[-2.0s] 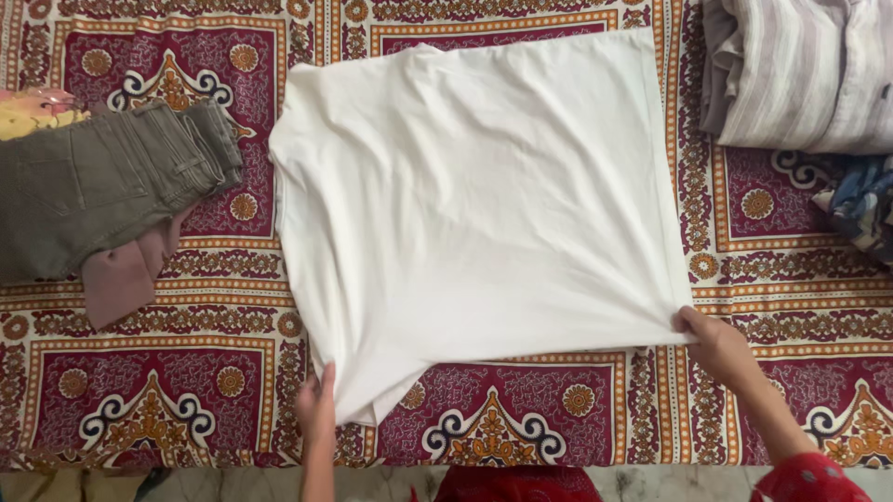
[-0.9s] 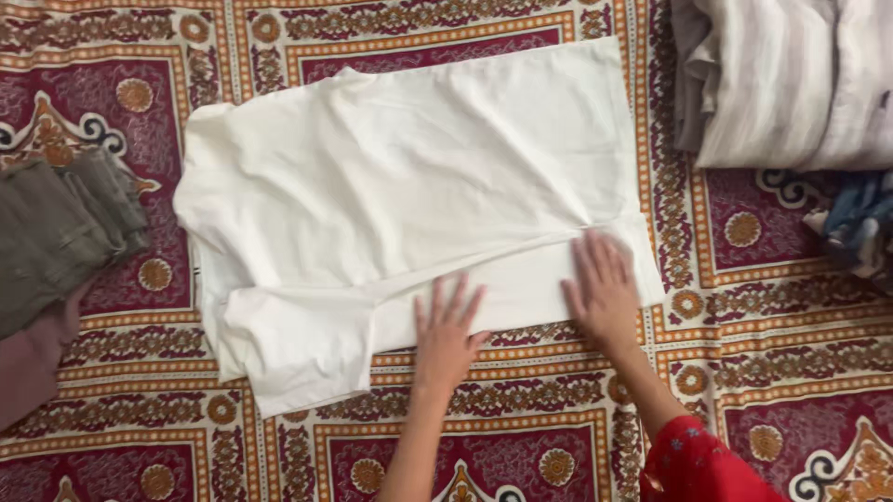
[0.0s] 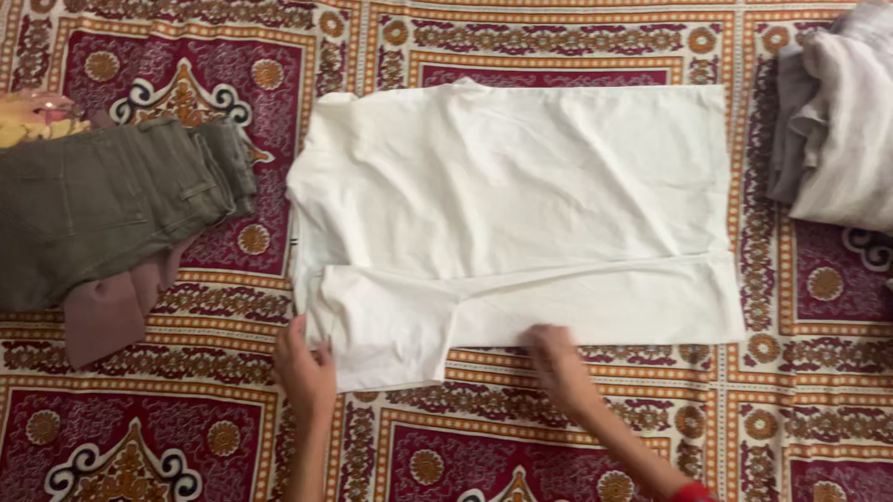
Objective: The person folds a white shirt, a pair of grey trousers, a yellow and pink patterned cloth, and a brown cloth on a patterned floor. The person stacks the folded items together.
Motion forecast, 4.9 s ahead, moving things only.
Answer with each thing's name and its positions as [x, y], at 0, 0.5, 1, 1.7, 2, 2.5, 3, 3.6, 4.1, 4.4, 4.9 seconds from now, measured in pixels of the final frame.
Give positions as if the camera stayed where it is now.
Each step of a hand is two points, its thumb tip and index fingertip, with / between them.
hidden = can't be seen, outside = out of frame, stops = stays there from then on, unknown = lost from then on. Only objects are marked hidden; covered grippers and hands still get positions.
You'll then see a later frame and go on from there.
white T-shirt: [513, 223] [519, 221] [509, 229] [517, 231] [516, 227] [509, 229] [533, 234] [520, 218] [517, 219] [529, 234] [546, 282]
left hand: [323, 344]/[304, 322] [334, 324]/[343, 319] [347, 280]/[354, 293] [347, 291]/[313, 251] [337, 310]/[307, 280] [293, 335]/[276, 333] [301, 349]/[294, 341] [440, 338]/[409, 299] [353, 338]/[383, 299] [357, 360]/[378, 328] [416, 327]/[412, 303]
right hand: [531, 347]/[524, 341] [443, 294]/[435, 297] [435, 277]/[427, 277] [406, 327]/[404, 333] [410, 339]/[407, 351] [431, 344]/[446, 329] [491, 380]/[482, 349] [713, 331]/[767, 324] [725, 320]/[728, 320] [761, 353]/[749, 363] [839, 322]/[827, 313]

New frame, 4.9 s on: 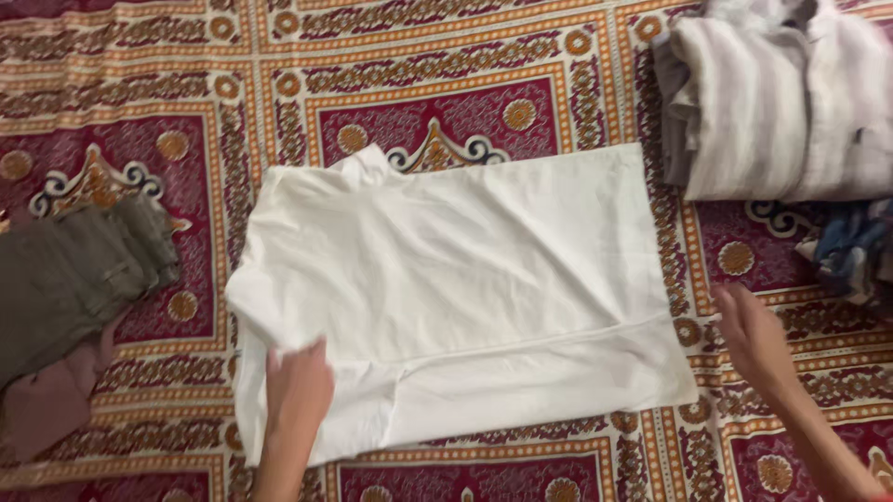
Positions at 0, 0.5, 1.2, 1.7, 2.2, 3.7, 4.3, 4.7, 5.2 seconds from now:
white T-shirt: [453, 300] [458, 301] [452, 309] [436, 346] [455, 341] [438, 342] [434, 350] [437, 347] [446, 344]
left hand: [321, 365]/[320, 341] [411, 217]/[420, 181] [378, 211]/[377, 210] [372, 371]/[385, 343] [312, 338]/[310, 323] [241, 273]/[253, 274] [276, 378]/[282, 351] [253, 284]/[257, 275] [273, 305]/[261, 286]
right hand: [723, 301]/[718, 292] [611, 171]/[615, 136] [644, 223]/[645, 216] [654, 309]/[647, 300] [509, 292]/[506, 264] [341, 295]/[325, 259] [312, 345]/[318, 328] [344, 304]/[347, 290] [350, 325]/[368, 296]

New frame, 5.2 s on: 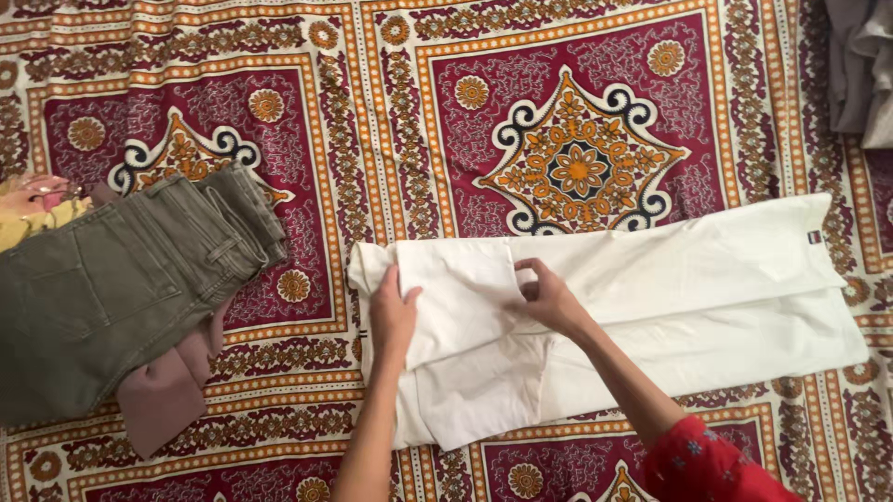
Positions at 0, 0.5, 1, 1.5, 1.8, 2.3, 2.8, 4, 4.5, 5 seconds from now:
white T-shirt: [603, 318] [602, 310] [624, 329] [594, 336] [606, 355] [556, 340] [494, 367] [476, 339] [464, 343] [454, 357]
left hand: [418, 287]/[398, 266] [473, 313]/[477, 275] [536, 348]/[498, 306] [663, 362]/[636, 320] [627, 379]/[605, 346] [533, 434]/[518, 405] [433, 479]/[419, 451] [435, 399]/[437, 400] [420, 428]/[427, 424] [422, 406]/[417, 373]
right hand: [507, 304]/[516, 271] [526, 316]/[513, 284] [718, 290]/[775, 256] [783, 284]/[825, 265] [745, 319]/[789, 273] [695, 349]/[731, 317] [505, 424]/[527, 372] [453, 274]/[416, 244] [411, 248]/[416, 244] [421, 351]/[397, 325]

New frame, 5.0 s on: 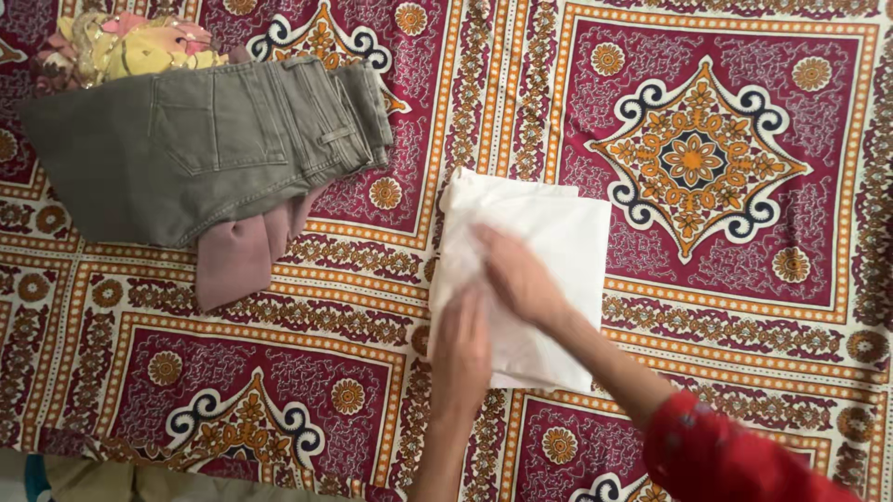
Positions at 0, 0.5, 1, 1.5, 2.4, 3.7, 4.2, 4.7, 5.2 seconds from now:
white T-shirt: [520, 282] [514, 279] [529, 330] [573, 355] [855, 408] outside stops
left hand: [474, 322]/[480, 287] [535, 343]/[494, 302] [491, 347]/[542, 316] [550, 429]/[587, 401] outside [826, 324]/[788, 297] [710, 480]/[700, 441] outside outside
right hand: [490, 267]/[478, 231] [560, 311]/[588, 288] outside/[528, 450] outside/[700, 493] outside outside outside outside outside/[674, 471]

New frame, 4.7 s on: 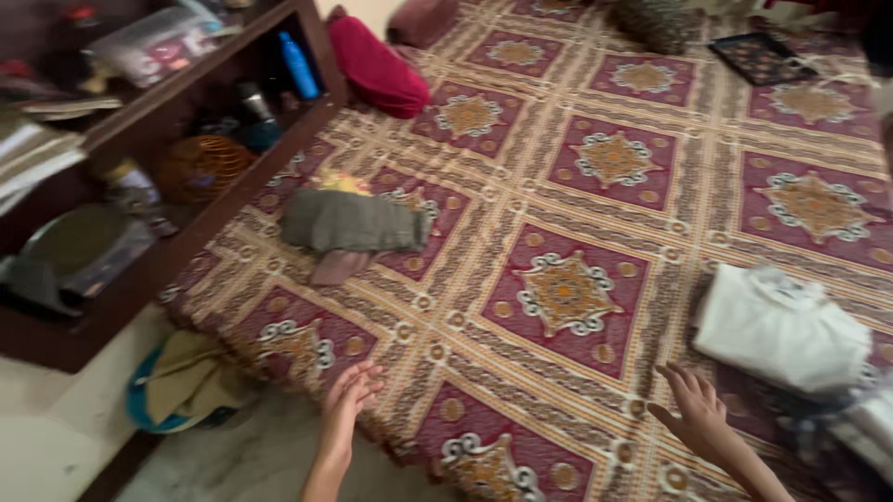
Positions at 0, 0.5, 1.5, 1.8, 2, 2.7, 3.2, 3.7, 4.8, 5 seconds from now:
grey trousers: [354, 223] [354, 223] [354, 223] [354, 223] [369, 226] [372, 237] [364, 222] [369, 240] [475, 277] [476, 268]
left hand: [359, 375]/[369, 365] [293, 379]/[305, 371] [327, 265]/[333, 263] [349, 240]/[352, 238] [354, 239]/[356, 235] [356, 252]/[358, 250] [369, 261]/[371, 222] [385, 275]/[395, 263] [494, 293]/[504, 303] [485, 278]/[496, 288]
right hand: [651, 410]/[661, 368] [490, 383]/[495, 342] [426, 263]/[438, 246] [416, 243]/[434, 236] [418, 240]/[435, 235] [414, 248]/[425, 254] [413, 241]/[418, 258] [422, 254]/[421, 269] [476, 336]/[527, 317] [481, 334]/[514, 324]

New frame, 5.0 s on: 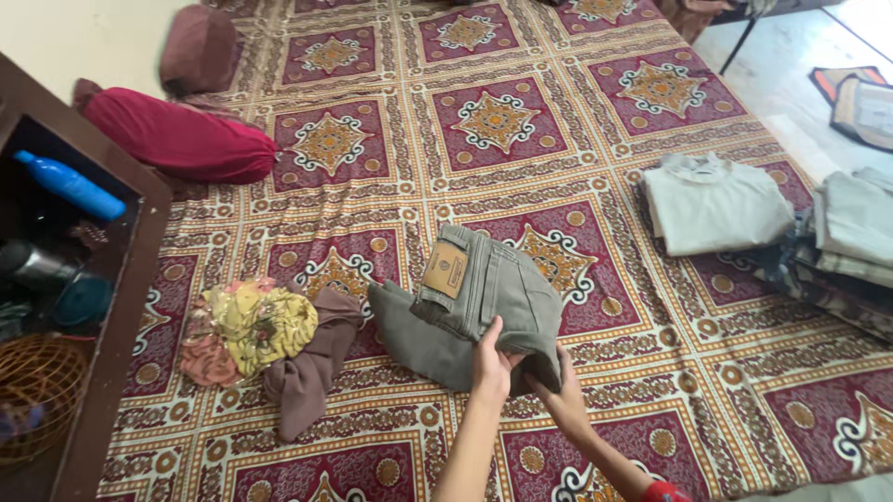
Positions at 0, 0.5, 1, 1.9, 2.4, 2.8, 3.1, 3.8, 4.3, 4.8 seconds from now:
grey trousers: [474, 310] [465, 297] [457, 227] [457, 299] [453, 299] [519, 290] [521, 292] [555, 279] [499, 273] [467, 299]
left hand: [498, 317]/[513, 320] [463, 291]/[476, 290] [400, 254]/[418, 251] [462, 325]/[467, 321] [511, 342]/[510, 337] [564, 340]/[561, 336] [601, 345]/[597, 341] [632, 331]/[630, 325] [530, 356]/[530, 347] [408, 389]/[410, 382]
right hand: [530, 378]/[549, 344] [547, 326]/[540, 318] [552, 270]/[550, 230] [590, 309]/[582, 327] [597, 292]/[579, 304] [660, 299]/[649, 299] [691, 295]/[681, 305] [720, 260]/[722, 263] [589, 225]/[590, 225] [419, 332]/[422, 300]

